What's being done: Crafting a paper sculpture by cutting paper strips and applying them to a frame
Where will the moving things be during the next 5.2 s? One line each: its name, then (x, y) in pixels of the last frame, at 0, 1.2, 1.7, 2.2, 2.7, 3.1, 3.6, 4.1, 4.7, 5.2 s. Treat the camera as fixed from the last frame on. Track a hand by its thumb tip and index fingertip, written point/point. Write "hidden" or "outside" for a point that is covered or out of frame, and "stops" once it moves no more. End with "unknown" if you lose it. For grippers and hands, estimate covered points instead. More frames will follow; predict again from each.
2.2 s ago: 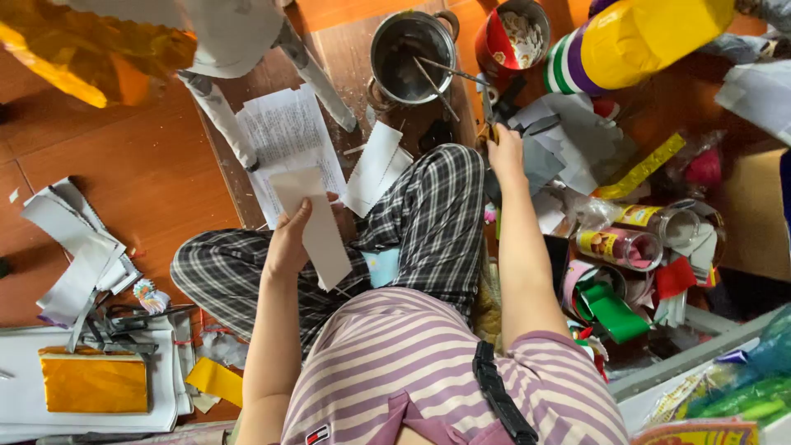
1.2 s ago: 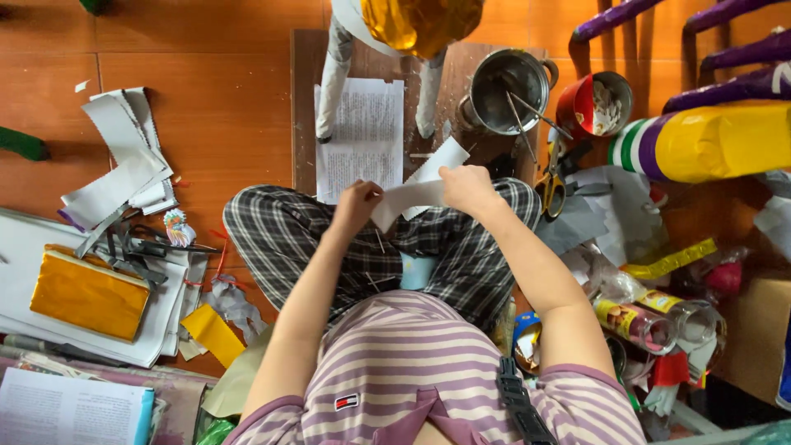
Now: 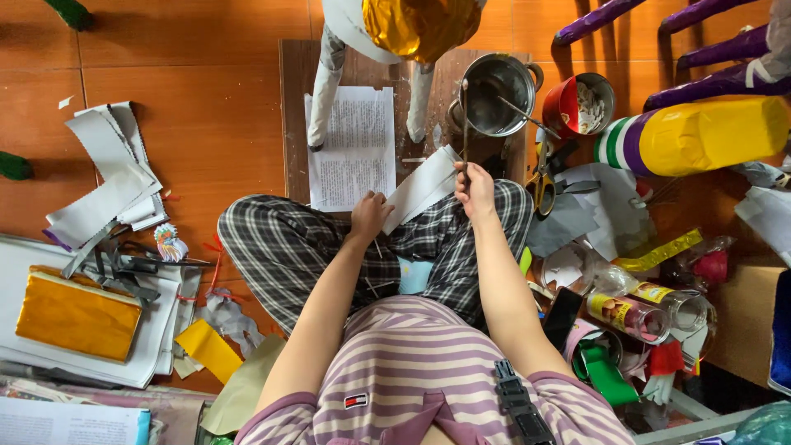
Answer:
white paper strip: (418, 188) (409, 181) (379, 163) (378, 164) (369, 155) (374, 163) (379, 165) (387, 170) (400, 150) (395, 55)
thin glue applicator stick: (465, 130) (481, 139) (392, 171) (385, 185) (400, 236) (391, 161) (397, 142) (466, 154) (526, 164) (526, 164)
left hand: (393, 207)/(383, 204) (382, 188)/(381, 190) (370, 192)/(367, 193) (377, 199)/(378, 199) (371, 188)/(364, 190) (378, 194)/(372, 195) (380, 196)/(374, 196) (386, 188)/(381, 191) (367, 158)/(407, 154) (268, 52)/(289, 45)
right hand: (470, 162)/(456, 164) (475, 183)/(465, 178) (414, 199)/(406, 185) (413, 221)/(405, 206) (417, 267)/(408, 255) (420, 204)/(410, 183) (416, 187)/(407, 165) (471, 195)/(470, 176) (418, 157)/(417, 155) (538, 87)/(552, 66)

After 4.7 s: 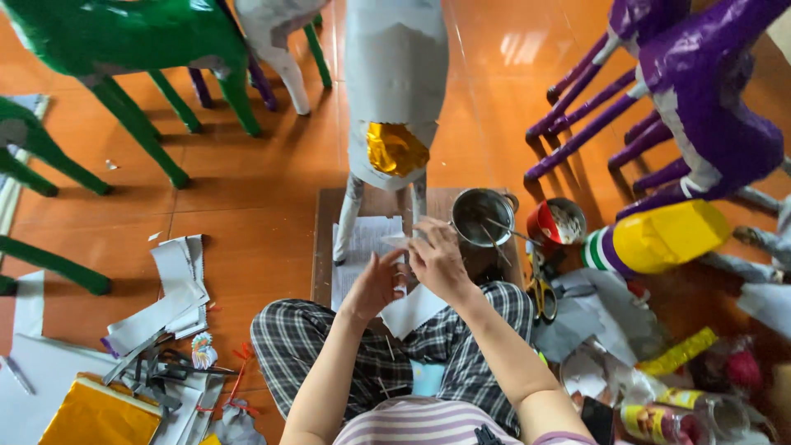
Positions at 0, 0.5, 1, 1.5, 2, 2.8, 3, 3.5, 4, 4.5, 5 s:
white paper strip: (398, 245) (384, 174) (377, 120) (389, 119) (396, 124) (387, 135) (388, 137) (386, 136) (388, 138) (391, 129) (395, 129)
left hand: (374, 253)/(405, 250) (310, 177)/(323, 174) (320, 118)/(328, 115) (336, 100)/(329, 92) (383, 113)/(365, 93) (323, 113)/(332, 103) (316, 106)/(349, 69) (314, 103)/(364, 87) (334, 107)/(369, 88) (423, 151)/(336, 89) (414, 156)/(326, 95)
right hand: (410, 247)/(409, 245) (471, 185)/(475, 172) (445, 131)/(439, 132) (438, 130)/(431, 131) (429, 129)/(432, 140) (446, 141)/(444, 116) (439, 146)/(447, 105) (446, 125)/(415, 96) (445, 129)/(419, 95) (461, 106)/(442, 80) (467, 109)/(442, 99)

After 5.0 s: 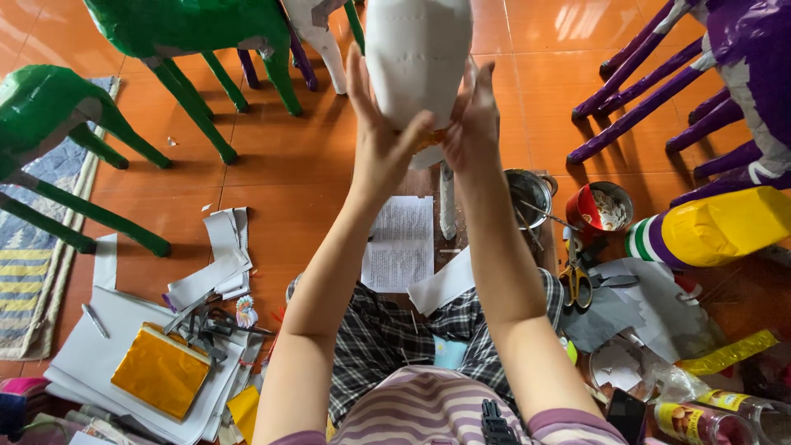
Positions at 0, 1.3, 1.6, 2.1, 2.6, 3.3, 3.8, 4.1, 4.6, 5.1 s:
white paper horse sculpture: (418, 68) (418, 68) (418, 68) (418, 68) (416, 69) (357, 151) (366, 168) (376, 169) (409, 123) (388, 159)
left hand: (432, 112)/(347, 51) (359, 83)/(381, 53) (352, 84)/(377, 51) (430, 211)/(426, 199) (440, 173)/(421, 156) (316, 217)/(314, 202) (306, 218)/(304, 203) (314, 232)/(296, 204) (289, 194)/(280, 185) (324, 207)/(307, 187)
right hand: (493, 68)/(471, 61) (474, 64)/(484, 45) (476, 58)/(464, 37) (514, 252)/(499, 246) (531, 265)/(517, 252) (412, 221)/(421, 213) (407, 222)/(415, 224) (410, 238)/(423, 220) (379, 248)/(402, 228) (398, 242)/(402, 244)

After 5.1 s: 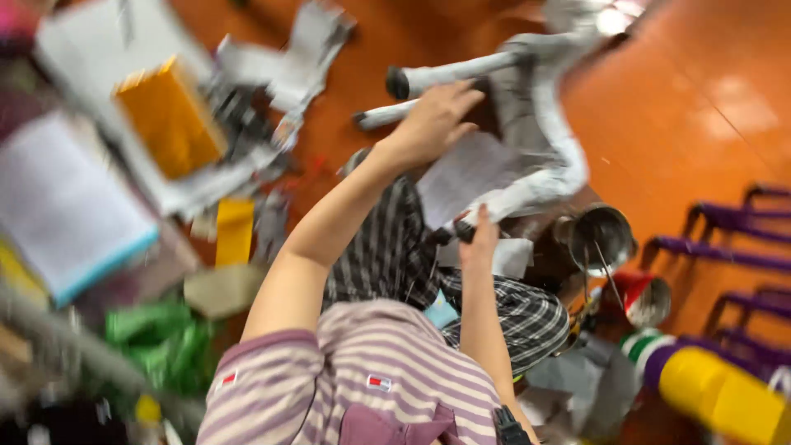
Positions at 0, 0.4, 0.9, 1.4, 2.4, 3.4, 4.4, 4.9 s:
open book with blue cover: (68, 208) (68, 208) (42, 215) (3, 206) (36, 205) (347, 226) (372, 231) (380, 185)
torn printed book page: hidden hidden hidden hidden hidden (350, 229) (345, 277) (372, 275)
left hand: (476, 129)/(480, 94) (205, 198)/(212, 202) (130, 236)/(152, 244) (41, 240)/(42, 239) (71, 246)/(75, 258) (301, 220)/(281, 192) (311, 185)/(316, 195) (303, 181)/(315, 193)
right hand: (483, 204)/(483, 208) (510, 229)/(482, 222) (472, 250)/(465, 246) (448, 254)/(451, 245) (454, 255)/(451, 251) (367, 229)/(391, 175) (347, 259)/(336, 237) (394, 308)/(383, 296)

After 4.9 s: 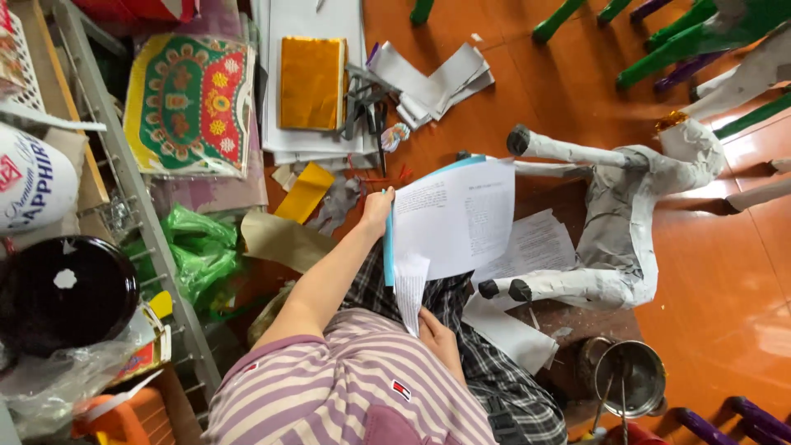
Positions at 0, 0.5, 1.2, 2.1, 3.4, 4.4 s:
white paper horse sculpture: (618, 222) (618, 222) (618, 222) (618, 222) (618, 222) (645, 231)
open book with blue cover: (447, 222) (232, 71) (246, 119) stops
torn printed book page: (412, 290) (425, 317) (436, 310) (480, 385) (516, 336) (471, 248)
left hand: (389, 185)/(392, 200) (147, 103)/(166, 100) (406, 212)/(418, 192) (488, 368)/(478, 362) (542, 369)/(537, 341) (471, 262)/(471, 235)
right hand: (417, 330)/(412, 315) (440, 345)/(435, 331) (448, 324)/(442, 299) (507, 373)/(491, 376) (521, 333)/(548, 323) (573, 302)/(612, 298)

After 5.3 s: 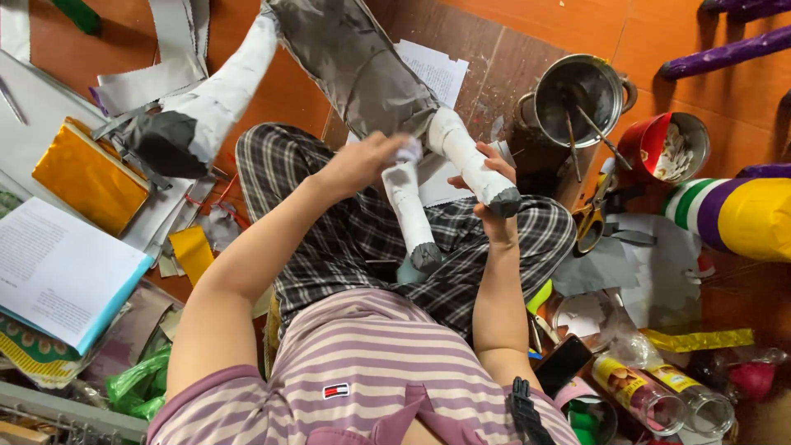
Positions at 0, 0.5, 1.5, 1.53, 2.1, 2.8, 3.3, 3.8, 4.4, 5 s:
white paper horse sculpture: (352, 68) (356, 68) (364, 77) (363, 77) (342, 68) (398, 83) (412, 130) (416, 133) stops
left hand: (391, 161)/(406, 137) (424, 150)/(419, 151) (415, 167)/(422, 163) (413, 163)/(418, 161) (411, 131)/(428, 91) (333, 141)/(328, 112) (206, 52)/(210, 44) (226, 47)/(230, 36) (216, 42)/(230, 48) (220, 47)/(230, 44)
right hand: (472, 223)/(486, 166) (469, 225)/(483, 172) (472, 216)/(483, 166) (470, 217)/(483, 167) (460, 217)/(469, 170) (559, 171)/(574, 135) (572, 192)/(577, 148) stops

